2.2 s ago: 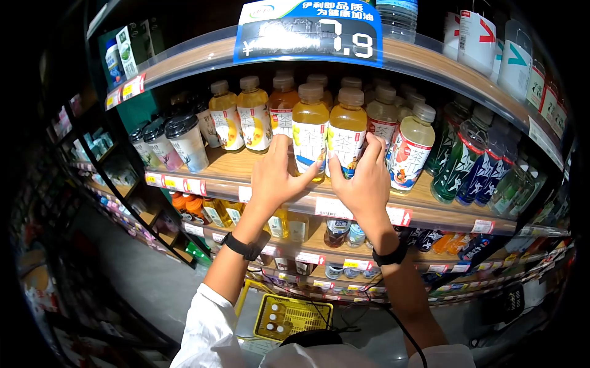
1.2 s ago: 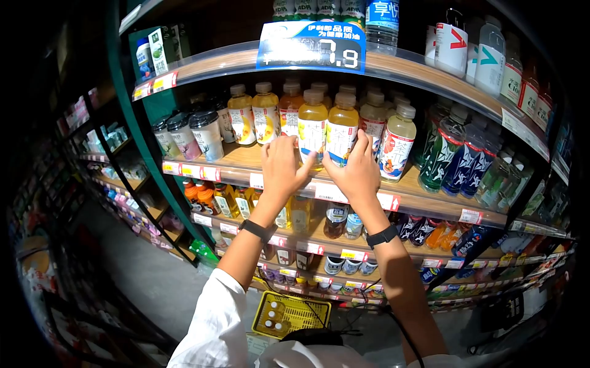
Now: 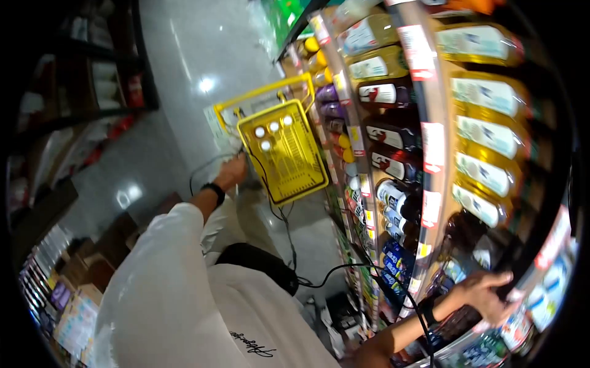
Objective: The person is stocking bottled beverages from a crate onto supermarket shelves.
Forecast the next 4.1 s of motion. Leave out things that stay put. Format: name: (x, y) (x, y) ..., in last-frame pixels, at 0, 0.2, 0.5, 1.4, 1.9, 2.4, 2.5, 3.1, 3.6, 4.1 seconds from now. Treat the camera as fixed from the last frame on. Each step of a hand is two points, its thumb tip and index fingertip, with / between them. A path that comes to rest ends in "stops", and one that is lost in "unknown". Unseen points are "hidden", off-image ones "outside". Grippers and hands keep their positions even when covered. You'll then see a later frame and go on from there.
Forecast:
pale tea bottle with grapefruit label: (266, 145) (266, 145) (267, 146) (308, 214) (371, 303) (401, 298) (405, 292) outside (524, 346) (529, 338)
left hand: (244, 165)/(242, 156) (265, 149)/(257, 146) (273, 146)/(264, 146) (299, 207)/(286, 207) (408, 298)/(387, 279) (390, 316)/(402, 295) (388, 332)/(406, 314) (411, 336)/(421, 306) (406, 316)/(411, 286) (413, 300)/(408, 277)
right hand: (515, 275)/(519, 295) (518, 279)/(516, 301) (518, 273)/(520, 302) (480, 284)/(501, 297) (362, 294)/(371, 265) (370, 291)/(420, 261) (382, 298)/(430, 272) unknown

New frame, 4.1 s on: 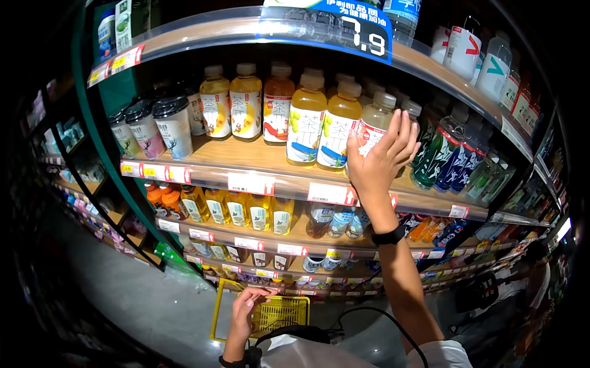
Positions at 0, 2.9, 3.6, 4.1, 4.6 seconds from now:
yellow tea bottle with peach label: hidden (249, 312) (279, 299) (272, 266) (229, 112)
left hand: (251, 296)/(266, 291) (208, 298)/(205, 297) (221, 278)/(237, 266) (269, 290)/(249, 245) (246, 127)/(216, 99)
right hand: (354, 132)/(400, 110) (287, 261)/(282, 244) (262, 313)/(260, 298) (274, 300)/(285, 264) (333, 291)/(331, 280)

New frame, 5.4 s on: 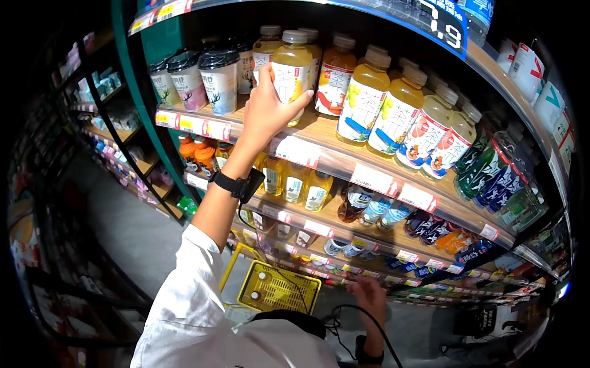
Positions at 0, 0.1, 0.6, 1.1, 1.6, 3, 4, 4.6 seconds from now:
yellow tea bottle with peach label: (262, 275) (262, 275) (262, 275) (262, 275) hidden (263, 285) (286, 294) (249, 83)
left hand: (311, 92)/(279, 64) (310, 92)/(279, 66) (311, 94)/(279, 71) (301, 105)/(264, 77) (265, 249)/(249, 229) (235, 352)/(234, 354) (309, 306)/(286, 273) (273, 97)/(224, 67)
right hand: (355, 283)/(355, 277) (352, 283)/(352, 277) (347, 282)/(348, 278) (339, 292)/(340, 287) (324, 303)/(325, 299) (278, 291)/(278, 287) (329, 333)/(333, 324) (323, 318)/(327, 316)

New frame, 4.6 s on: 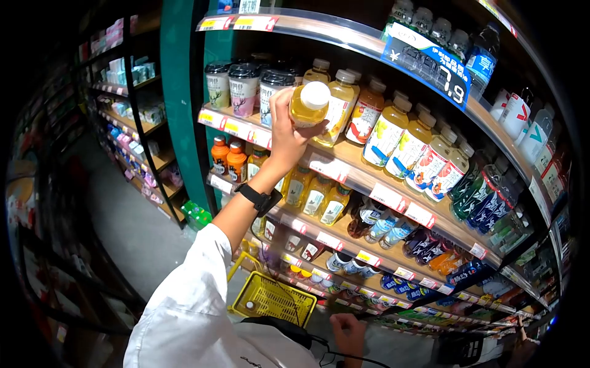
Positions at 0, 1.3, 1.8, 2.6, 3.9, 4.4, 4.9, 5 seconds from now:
amber tea bottle with red and white label: (251, 305) (251, 305) (251, 305) (251, 305) (249, 303) (297, 311) (365, 329) (366, 327)
left hand: (327, 120)/(296, 87) (320, 109)/(287, 81) (315, 108)/(293, 86) (314, 135)/(302, 107) (250, 305)/(250, 300) (303, 310)/(292, 299) (372, 316)/(366, 297) (364, 311)/(365, 293)
right hand: (333, 316)/(336, 315) (299, 298)/(303, 298) (291, 308)/(295, 307) (296, 318)/(300, 316) outside (366, 353)/(369, 349) (348, 345)/(355, 321) (357, 343)/(351, 323)

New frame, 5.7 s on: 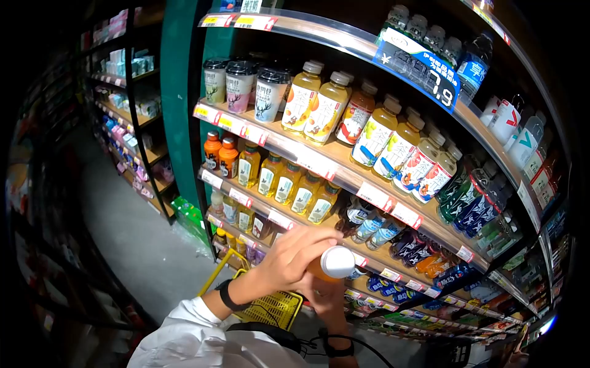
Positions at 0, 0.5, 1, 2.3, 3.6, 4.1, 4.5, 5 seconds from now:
amber tea bottle with red and white label: (330, 267) (362, 127) (358, 119) (349, 124) stops
tea bottle with light blue label: (385, 233) (385, 233) (385, 233) (381, 236) (381, 239) (383, 241) (371, 270) (359, 294)
left hand: (331, 269)/(332, 234) (376, 147)/(366, 104) (374, 120)/(355, 92) (360, 135)/(363, 110) (361, 138)/(364, 112) (349, 173)/(344, 146) (367, 293)/(368, 254) (365, 316)/(360, 292)
right hand: (302, 287)/(317, 262) (330, 302)/(328, 295) (361, 318)/(355, 313) (373, 234)/(391, 233) (372, 240)/(391, 236) (373, 242)/(391, 234) (358, 275)/(378, 256) (373, 293)/(368, 291)

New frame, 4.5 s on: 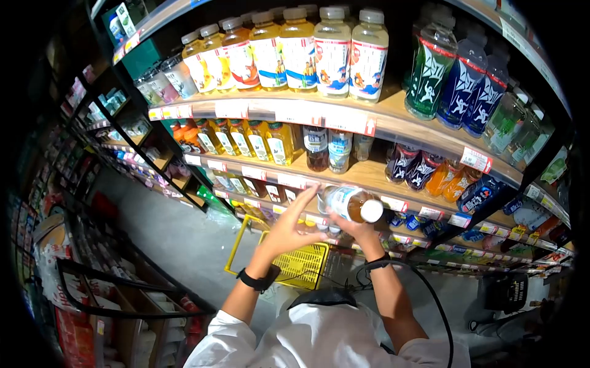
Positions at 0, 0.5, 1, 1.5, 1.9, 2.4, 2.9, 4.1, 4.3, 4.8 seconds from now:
tea bottle with light blue label: (348, 203) (336, 235) (310, 267) (301, 255) (308, 257) (314, 256) stops
tea bottle with light blue label: (339, 151) (339, 151) (339, 151) (339, 151) (339, 151) (339, 151) (339, 151) (315, 176) (289, 208) (283, 250)
left hand: (326, 233)/(317, 183) (335, 263)/(333, 233) (303, 283)/(305, 265) (271, 286)/(266, 285) (267, 296)/(263, 297) (273, 290)/(270, 290) (259, 272)/(261, 270) (243, 240)/(247, 225) (252, 239)/(260, 212) (260, 260)/(268, 245)
right hand: (328, 212)/(346, 184) (345, 231)/(348, 230) (314, 253)/(315, 252) (298, 256)/(301, 249) (305, 256)/(308, 250) (308, 263)/(314, 251) (322, 249)/(328, 238) (308, 183)/(323, 159) (287, 197)/(304, 180) (298, 223)/(298, 232)

